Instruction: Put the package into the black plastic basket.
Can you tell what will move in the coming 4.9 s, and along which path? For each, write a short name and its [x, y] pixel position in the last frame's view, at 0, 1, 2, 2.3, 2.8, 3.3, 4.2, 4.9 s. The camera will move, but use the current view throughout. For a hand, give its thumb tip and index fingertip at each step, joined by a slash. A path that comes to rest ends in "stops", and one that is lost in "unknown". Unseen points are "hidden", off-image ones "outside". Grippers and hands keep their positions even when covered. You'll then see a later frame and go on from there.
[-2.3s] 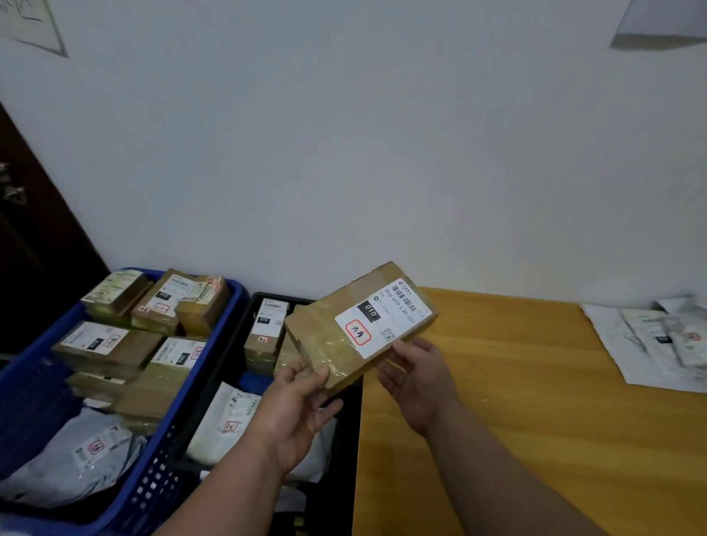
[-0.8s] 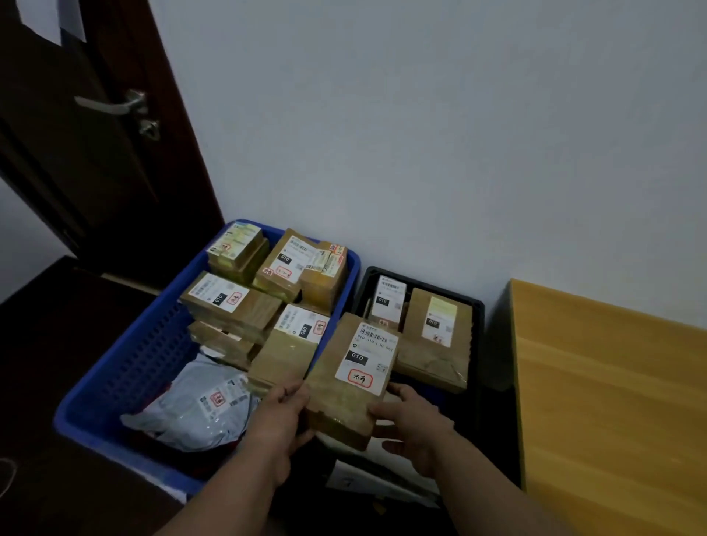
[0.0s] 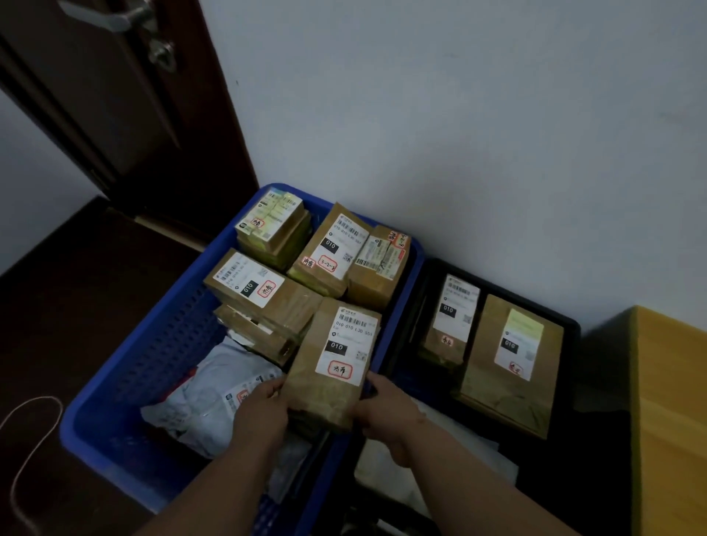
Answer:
taped brown cardboard box: [334, 362] [330, 346] hidden hidden hidden hidden hidden hidden
left hand: [295, 390]/[295, 383] [327, 397]/[330, 368] outside outside outside outside outside outside
right hand: [347, 412]/[356, 371] [394, 437]/[406, 418] outside outside outside outside outside outside

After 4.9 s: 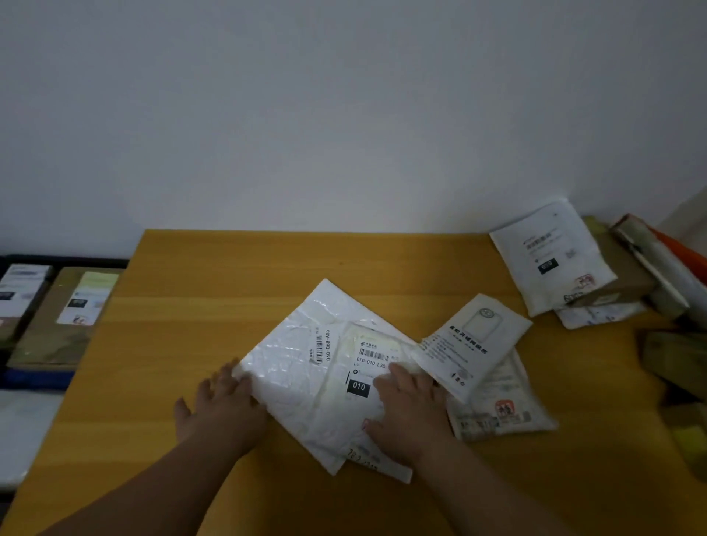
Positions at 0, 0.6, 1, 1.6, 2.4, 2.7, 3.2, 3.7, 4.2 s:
large white bubble mailer: [309, 365] [308, 350] [278, 320] [301, 386] [163, 412] [108, 453] [3, 485] outside outside
cream padded mailer with 010 label: [365, 398] [349, 412] [355, 419] [323, 423] stops
left hand: [265, 394]/[247, 364] [294, 387]/[293, 400] [244, 321]/[255, 320] [242, 375]/[259, 364] outside outside outside outside outside
right hand: [369, 416]/[372, 377] [348, 429]/[363, 374] [377, 401]/[384, 377] [360, 389]/[349, 391] [209, 422]/[205, 415] [129, 461]/[136, 437] [32, 461]/[41, 436] outside [1, 452]/[23, 427]

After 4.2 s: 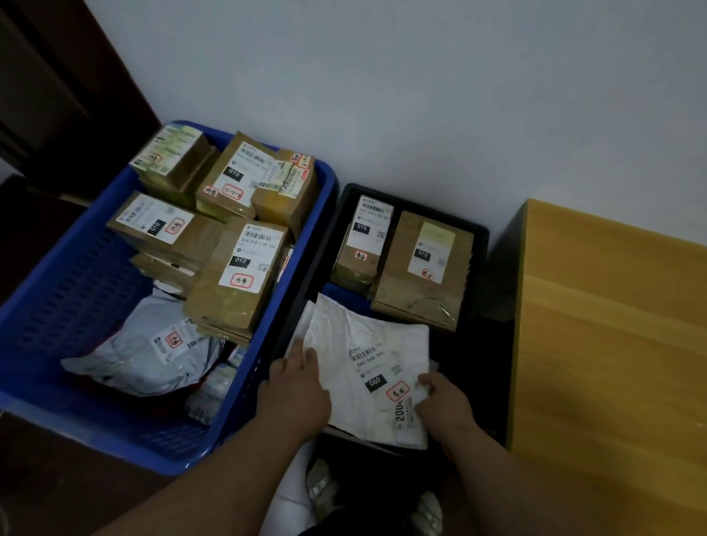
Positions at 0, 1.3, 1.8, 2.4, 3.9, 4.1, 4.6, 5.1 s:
large white bubble mailer: [365, 374] [383, 355] stops
cream padded mailer with 010 label: outside outside outside outside outside [676, 483] [510, 422] [385, 387]
left hand: [327, 384]/[312, 342] [706, 532]/[658, 450] outside outside [578, 505]/[614, 478] [558, 511]/[589, 464] [419, 434]/[402, 391] [327, 391]/[342, 374]
right hand: [425, 402]/[420, 378] outside outside outside outside [667, 466]/[657, 440] [546, 423]/[534, 379] [417, 410]/[418, 386]

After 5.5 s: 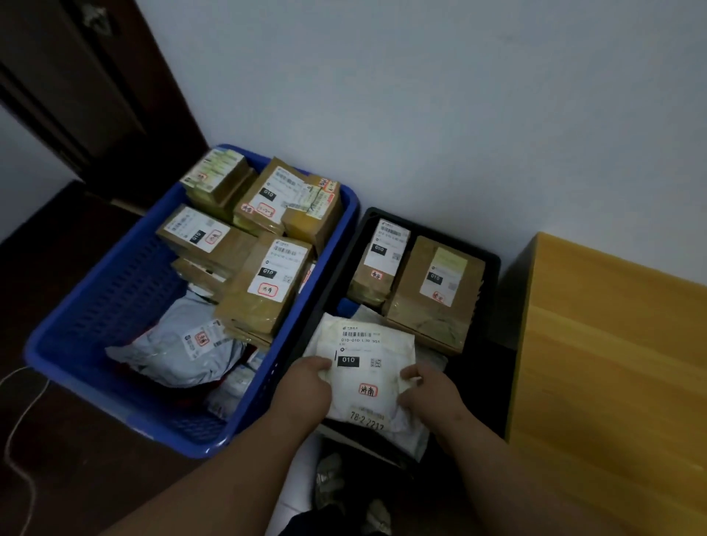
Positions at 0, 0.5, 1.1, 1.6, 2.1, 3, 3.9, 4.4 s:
cream padded mailer with 010 label: [362, 371] [283, 350] [181, 339] [175, 340] [169, 338] stops
left hand: [316, 381]/[324, 359] [220, 368]/[227, 349] [91, 335]/[111, 321] [104, 354]/[117, 329] [186, 381]/[198, 344] [604, 523]/[604, 468] outside outside
right hand: [403, 399]/[400, 376] [313, 384]/[305, 362] [165, 359]/[170, 338] [150, 396]/[163, 371] [244, 383]/[259, 368] outside outside outside

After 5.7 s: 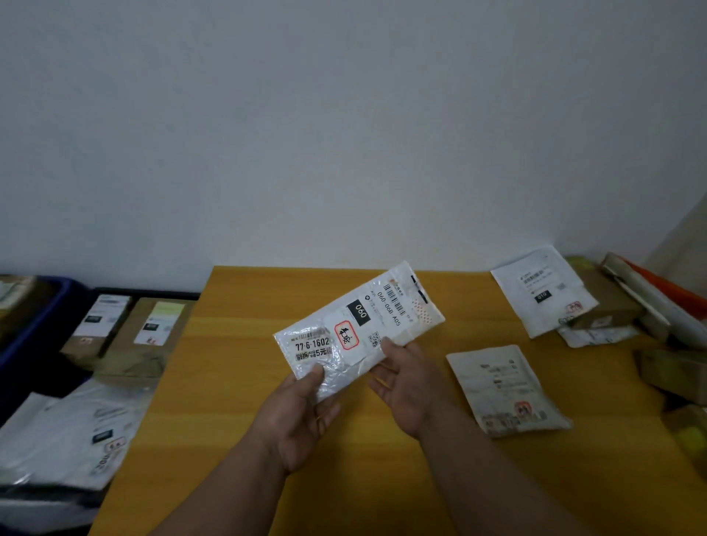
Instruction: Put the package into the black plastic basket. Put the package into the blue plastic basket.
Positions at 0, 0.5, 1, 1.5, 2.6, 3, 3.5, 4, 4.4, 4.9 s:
narrow white mailer with phone drawing: [359, 329] [345, 353] [305, 387] [96, 429] [57, 453] [62, 462] [65, 445] stops
left hand: [327, 367]/[329, 360] [290, 394]/[285, 388] [249, 442]/[249, 443] outside outside outside [36, 408]/[44, 396] [244, 409]/[245, 377] [328, 412]/[328, 378] [423, 400]/[415, 372]
right hand: [380, 342]/[377, 333] [369, 357]/[365, 347] [315, 414]/[319, 371] [44, 495]/[76, 442] [74, 406]/[74, 405] [65, 431]/[80, 409] [88, 402]/[103, 390] [301, 418]/[329, 402] [404, 445]/[424, 451] [488, 415]/[518, 400]

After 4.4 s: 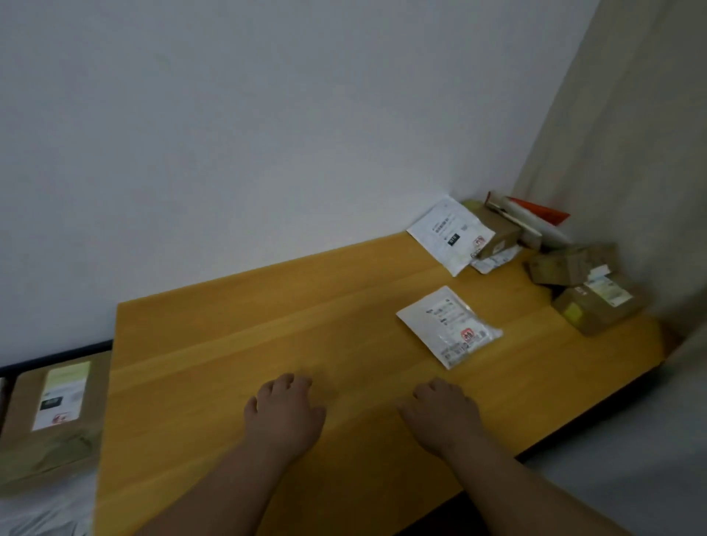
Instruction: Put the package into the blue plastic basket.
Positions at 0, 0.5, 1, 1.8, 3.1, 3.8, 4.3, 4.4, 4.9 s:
small white poly mailer with red stamp: [447, 326] [445, 325] [436, 333] [321, 362] [69, 505] outside outside outside outside
left hand: [325, 399]/[311, 370] [399, 356]/[382, 336] [449, 335]/[422, 327] [298, 382]/[291, 355] outside outside outside outside outside
right hand: [400, 398]/[415, 397] [451, 347]/[466, 327] [460, 334]/[463, 312] [355, 348]/[354, 339] [109, 489]/[100, 474] outside outside outside outside

